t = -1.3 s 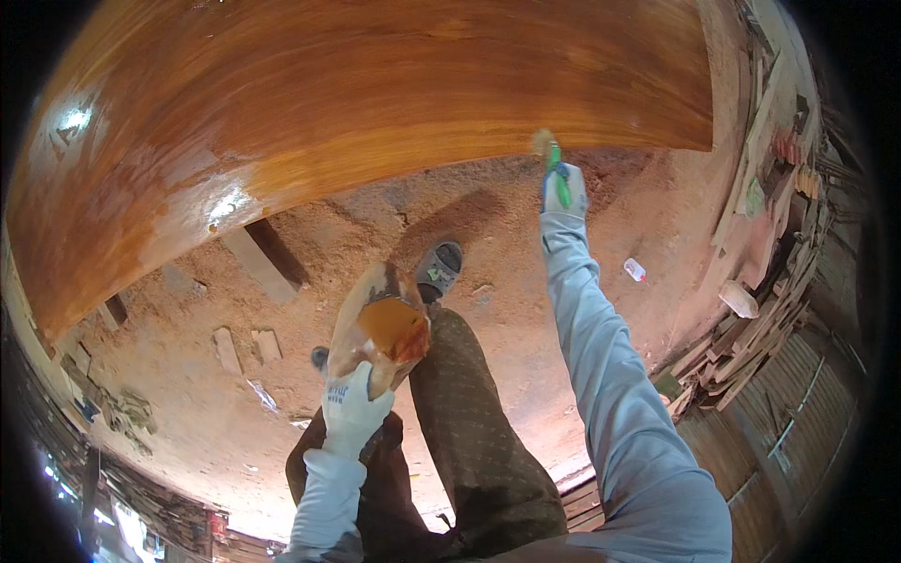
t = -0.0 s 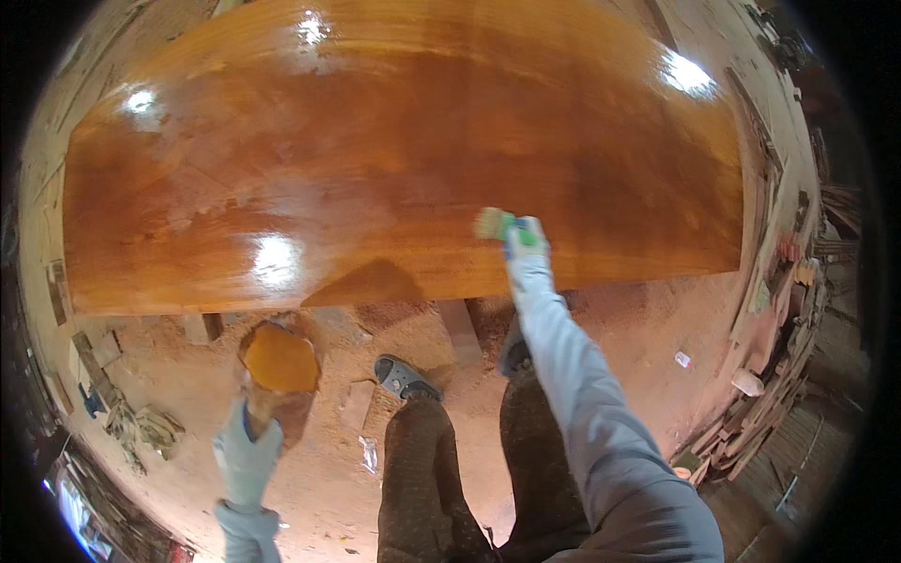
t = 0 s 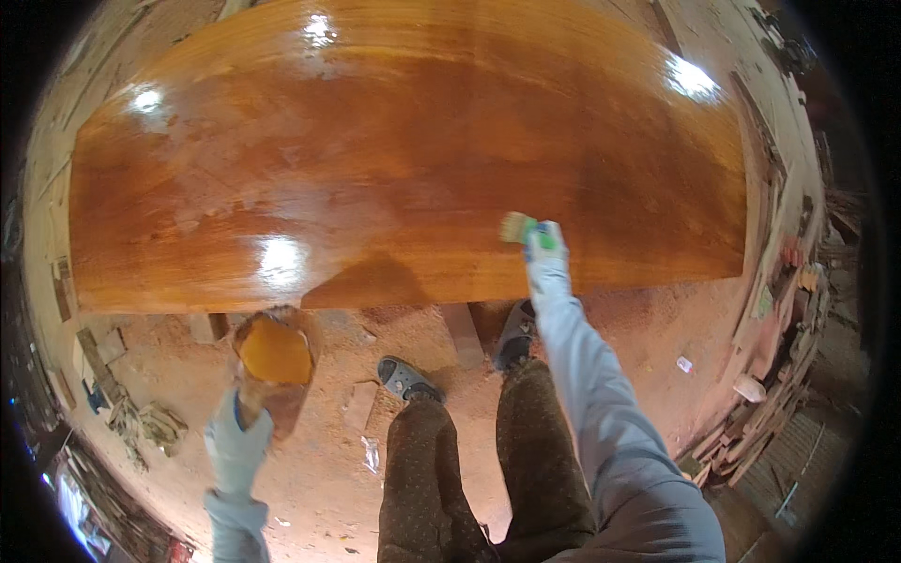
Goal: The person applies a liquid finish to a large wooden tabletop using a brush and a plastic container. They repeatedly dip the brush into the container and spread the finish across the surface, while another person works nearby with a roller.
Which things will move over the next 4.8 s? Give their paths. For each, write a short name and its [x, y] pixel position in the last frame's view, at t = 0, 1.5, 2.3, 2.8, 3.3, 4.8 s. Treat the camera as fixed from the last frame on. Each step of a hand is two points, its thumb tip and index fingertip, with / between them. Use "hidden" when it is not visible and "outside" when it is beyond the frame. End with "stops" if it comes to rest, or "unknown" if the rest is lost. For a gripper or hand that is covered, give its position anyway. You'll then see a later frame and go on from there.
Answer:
green-handled paintbrush: [527, 229] [526, 221] [531, 227] [522, 224] [491, 211] [222, 176]
cut-open plastic jug of finish: [273, 366] [190, 228] [194, 226] [197, 220] [189, 220] [174, 308]
left hand: [260, 412]/[242, 391] [177, 194]/[171, 199] [189, 184]/[180, 191] [186, 181]/[180, 188] [180, 182]/[173, 189] [146, 342]/[146, 334]
right hand: [529, 232]/[530, 232] [535, 225]/[537, 221] [537, 230]/[539, 226] [529, 228]/[531, 223] [497, 216]/[500, 210] [219, 175]/[226, 173]

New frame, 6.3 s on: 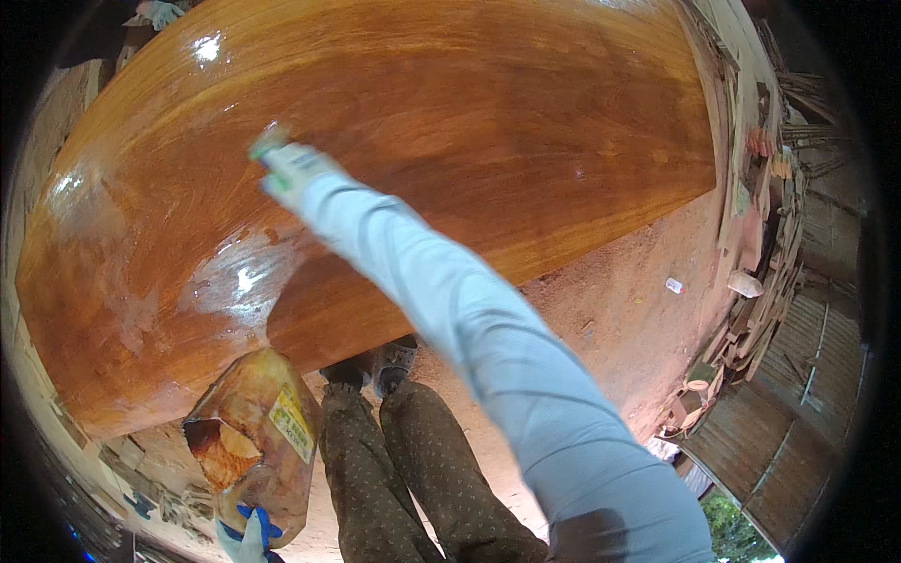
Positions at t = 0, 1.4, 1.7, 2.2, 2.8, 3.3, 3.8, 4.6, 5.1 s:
green-handled paintbrush: [266, 151] [437, 115] [317, 206] [236, 281] [277, 247] [533, 157] [193, 248] [320, 227] [253, 285]
cut-open plastic jug of finish: [258, 443] [265, 443] [269, 437] [275, 446] [276, 452] [283, 437] [292, 432] [294, 440] [300, 438]
left hand: [255, 516]/[251, 498] [270, 509]/[254, 493] [270, 503]/[260, 496] [285, 498]/[269, 484] [288, 495]/[273, 483] [292, 491]/[277, 476] [298, 491]/[279, 478] [304, 499]/[281, 486] [309, 487]/[293, 475]
right hand: [266, 183]/[269, 159] [429, 144]/[429, 139] [334, 198]/[334, 193] [253, 294]/[259, 287] [282, 271]/[286, 259] [544, 145]/[542, 145] [197, 244]/[205, 239] [331, 225]/[330, 223] [260, 313]/[259, 302]

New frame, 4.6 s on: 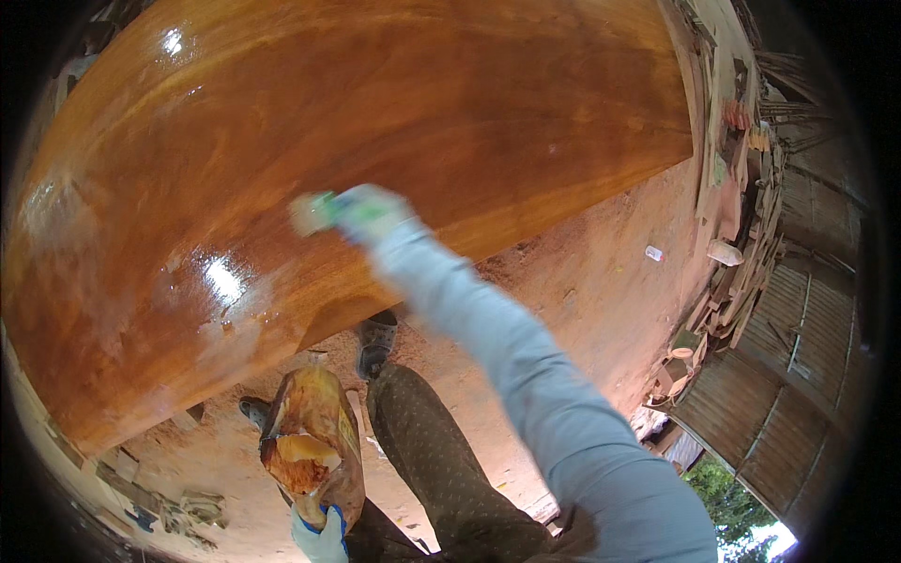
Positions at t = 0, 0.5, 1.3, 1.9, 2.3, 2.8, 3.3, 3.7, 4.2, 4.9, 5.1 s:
green-handled paintbrush: [324, 211] [253, 280] [182, 196] [274, 82] [82, 311] [156, 279] [202, 266] [101, 394] [175, 260] [292, 199] [152, 293]
cut-open plastic jug of finish: [313, 443] [316, 441] [311, 415] [281, 429] [263, 433] [261, 437] [258, 443] [251, 416] [248, 446] [258, 443] [261, 442]
left hand: [334, 505]/[305, 495] [333, 492]/[314, 481] [334, 463]/[319, 458] [320, 480]/[303, 466] [314, 476]/[298, 465] [304, 485]/[287, 470] [298, 488]/[282, 475] [293, 482]/[282, 462] [279, 486]/[272, 474] [296, 491]/[281, 479] [301, 491]/[289, 478]
right hand: [337, 208]/[334, 207] [262, 311]/[261, 298] [176, 218]/[188, 210] [261, 95]/[273, 87] [84, 319]/[85, 314] [166, 312]/[170, 304] [201, 262]/[202, 255] [100, 393]/[101, 388] [168, 266]/[174, 248] [270, 183]/[276, 180] [163, 321]/[163, 316]

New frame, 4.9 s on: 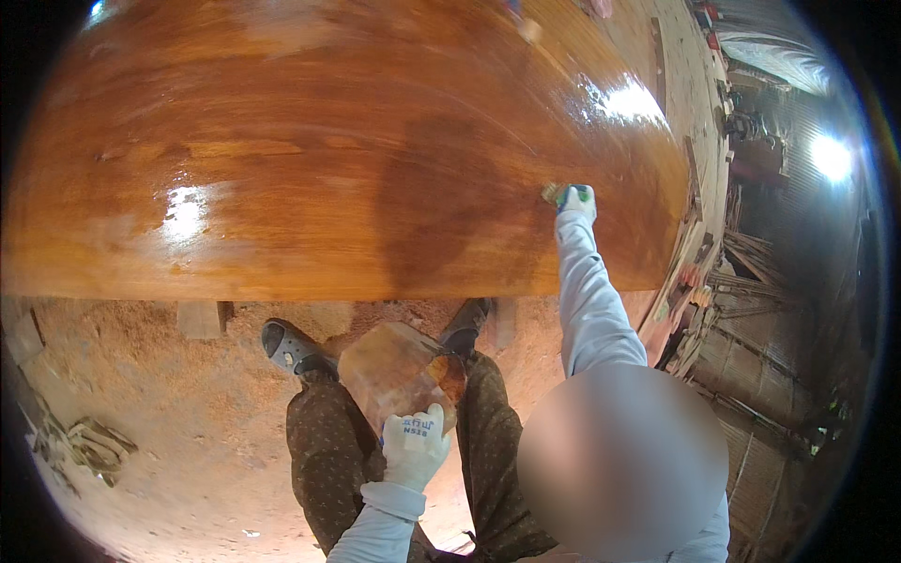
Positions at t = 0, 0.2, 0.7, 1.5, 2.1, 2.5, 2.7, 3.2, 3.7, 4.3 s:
green-handled paintbrush: [563, 196] [369, 151] [552, 225] [461, 249] [589, 264] [474, 280] [569, 290] [496, 294] [486, 310] [359, 305]
cut-open plastic jug of finish: [398, 376] [389, 379] [416, 377] [411, 381] [436, 371] [434, 372] [437, 370] [439, 384] [437, 385] [330, 429]
left hand: [444, 434]/[434, 418] [439, 437]/[428, 422] [447, 428]/[439, 412] [444, 435]/[433, 418] [454, 422]/[445, 410] [454, 426]/[443, 414] [452, 426]/[442, 414] [451, 435]/[439, 422] [450, 436]/[435, 429] [351, 502]/[322, 489]
right hand: [554, 177]/[555, 178] [351, 187]/[349, 182] [554, 222]/[554, 221] [447, 266]/[451, 264] [584, 265]/[585, 262] [489, 291]/[486, 288] [566, 295]/[567, 290] [503, 310]/[500, 302] [497, 313]/[494, 311] [358, 319]/[359, 309]

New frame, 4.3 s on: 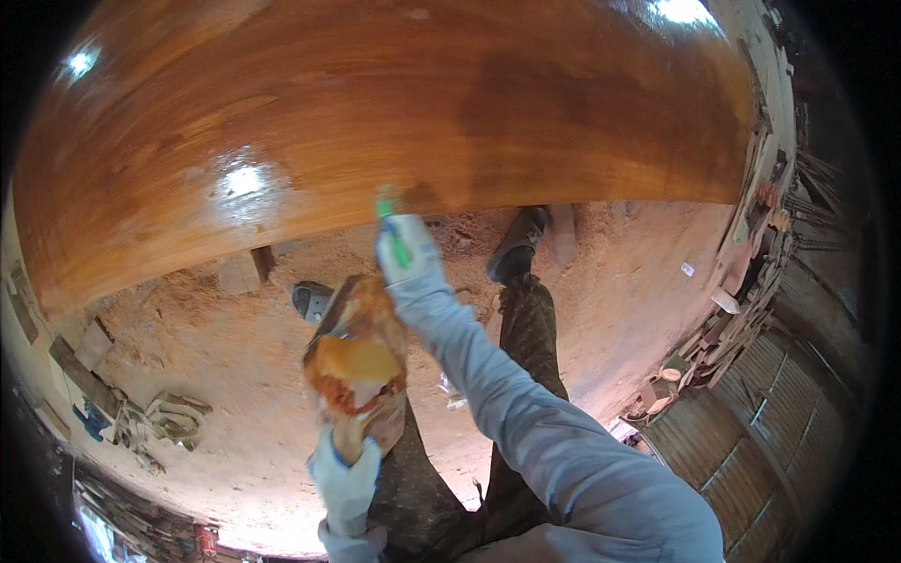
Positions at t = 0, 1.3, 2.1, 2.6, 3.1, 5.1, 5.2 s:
green-handled paintbrush: [389, 221] [520, 33] outside outside [77, 139] [365, 105] [205, 157]
cut-open plastic jug of finish: [356, 359] [202, 381] [155, 334] [130, 332] [81, 369] [97, 390] [110, 392]
left hand: [371, 440]/[344, 424] [205, 460]/[192, 444] [149, 438]/[134, 414] [120, 451]/[111, 430] [82, 451]/[74, 426] [99, 457]/[89, 434] [111, 463]/[98, 437]
right hand: [388, 236]/[389, 225] [486, 28]/[484, 30] outside outside [63, 165]/[73, 161] [343, 124]/[350, 120] [212, 182]/[217, 172]

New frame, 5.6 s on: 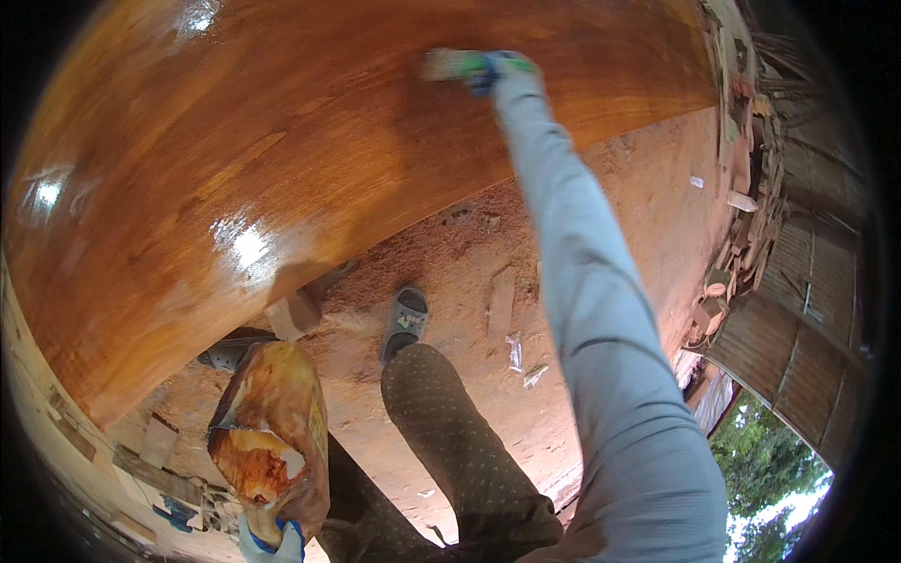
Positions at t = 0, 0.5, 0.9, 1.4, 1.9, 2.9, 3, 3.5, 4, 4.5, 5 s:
green-handled paintbrush: [469, 65] [305, 242] [453, 181] [377, 233] [181, 339] [378, 265] [369, 272] [330, 279] [335, 281] [339, 283] [333, 292]
cut-open plastic jug of finish: [270, 436] [336, 437] [329, 443] [232, 490] [179, 494] [26, 276] [26, 269] stops
left hand: [293, 522]/[259, 499] [348, 515]/[326, 506] [347, 516]/[327, 504] [254, 547]/[236, 535] [178, 536]/[165, 526] unknown
right hand: [476, 57]/[473, 65] [324, 256]/[325, 244] [435, 200]/[435, 201] [358, 246]/[359, 244] [183, 351]/[187, 345] [395, 282]/[403, 264] [387, 290]/[397, 273] [348, 305]/[360, 285] unknown

